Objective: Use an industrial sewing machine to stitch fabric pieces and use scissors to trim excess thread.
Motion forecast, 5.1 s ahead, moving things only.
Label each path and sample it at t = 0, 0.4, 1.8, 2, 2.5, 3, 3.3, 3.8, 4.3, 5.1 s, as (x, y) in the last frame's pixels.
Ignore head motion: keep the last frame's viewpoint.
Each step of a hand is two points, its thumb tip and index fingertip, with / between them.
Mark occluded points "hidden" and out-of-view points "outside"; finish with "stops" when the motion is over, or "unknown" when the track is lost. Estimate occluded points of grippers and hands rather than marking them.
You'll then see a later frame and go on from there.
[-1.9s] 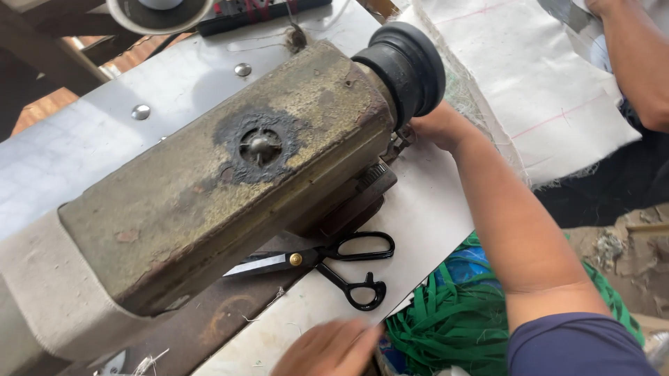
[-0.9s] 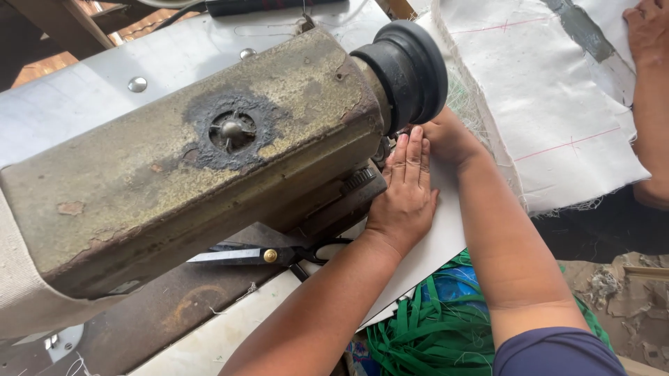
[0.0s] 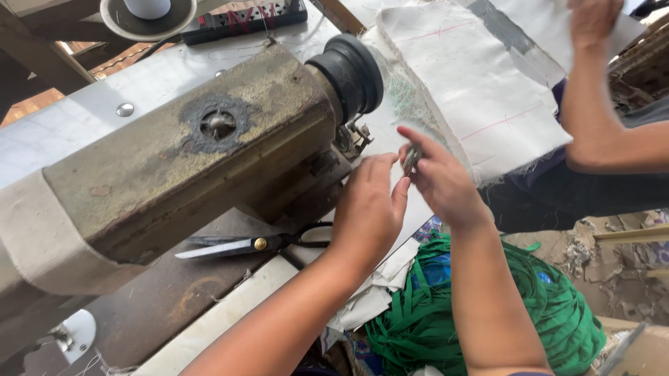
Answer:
black tailor's scissors: (272, 243) (272, 243) (272, 243) (278, 244) (308, 254) (299, 250) (299, 222) (261, 239) stops
small metal bobbin: (412, 159) (308, 271) (234, 286) (234, 286) (234, 286) (234, 286) (234, 286) (234, 286) (230, 297) (223, 321)
short piece of white thread: hidden (296, 267) (213, 333) (194, 310) (194, 284) (217, 278) (204, 292) stops
left hand: (407, 183)/(393, 153) (280, 280)/(280, 280) (188, 347)/(190, 350) (169, 324)/(173, 324) (166, 280)/(171, 283) (188, 281)/(194, 285) (194, 297)/(198, 297) (236, 312)/(245, 297) (205, 288)/(194, 283) (221, 333)/(219, 305)
right hand: (416, 161)/(398, 127) (313, 275)/(291, 244) (340, 263)/(326, 228) (335, 271)/(323, 234) (364, 300)/(368, 247) (355, 283)/(350, 252) (339, 254)/(326, 231) (258, 298)/(253, 305) (277, 273)/(277, 293) (231, 321)/(224, 328)

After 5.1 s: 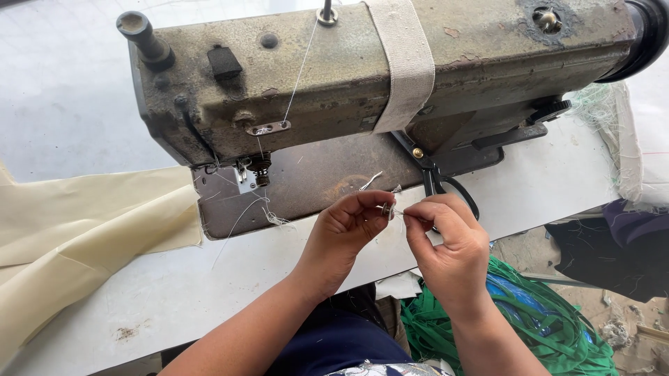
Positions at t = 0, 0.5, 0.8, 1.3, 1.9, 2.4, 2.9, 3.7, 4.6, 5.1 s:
small metal bobbin: (389, 211) (393, 215) (393, 216) (392, 207) (416, 197) (406, 207) (569, 115) hidden hidden hidden
left hand: (388, 219)/(390, 197) (392, 226)/(392, 199) (394, 229)/(389, 210) (390, 218)/(385, 217) (388, 226)/(409, 203) (402, 198)/(403, 193) (372, 261)/(381, 247) (347, 271)/(366, 274) (344, 273)/(362, 281) (348, 279)/(365, 282)
right hand: (408, 211)/(406, 213) (407, 214)/(401, 210) (406, 218)/(402, 217) (401, 227)/(400, 205) (416, 209)/(419, 193) (400, 217)/(405, 200) (566, 120)/(567, 116) (543, 100)/(538, 97) (551, 98)/(533, 91) (524, 97)/(534, 101)

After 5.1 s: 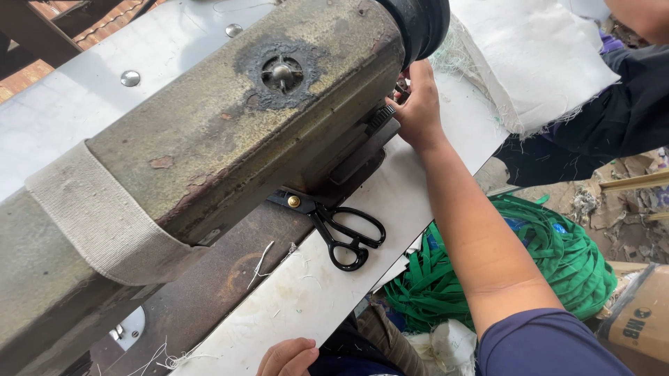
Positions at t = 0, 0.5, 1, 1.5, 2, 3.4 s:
left hand: (299, 355)/(316, 350) (298, 355)/(317, 348) (309, 359)/(320, 349) (294, 356)/(315, 351) (314, 363)/(316, 345) (306, 351)/(311, 337)
right hand: (376, 88)/(394, 80) (378, 91)/(396, 80) (383, 89)/(402, 87) (381, 88)/(393, 81) (423, 63)/(410, 80) (380, 115)/(397, 74)

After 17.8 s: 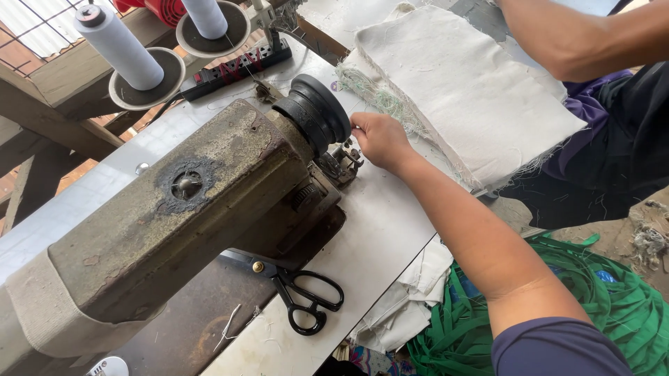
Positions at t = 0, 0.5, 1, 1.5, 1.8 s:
right hand: (355, 131)/(349, 131) (367, 142)/(360, 146) (397, 160)/(391, 164) (400, 180)/(395, 183) (393, 166)/(389, 158)

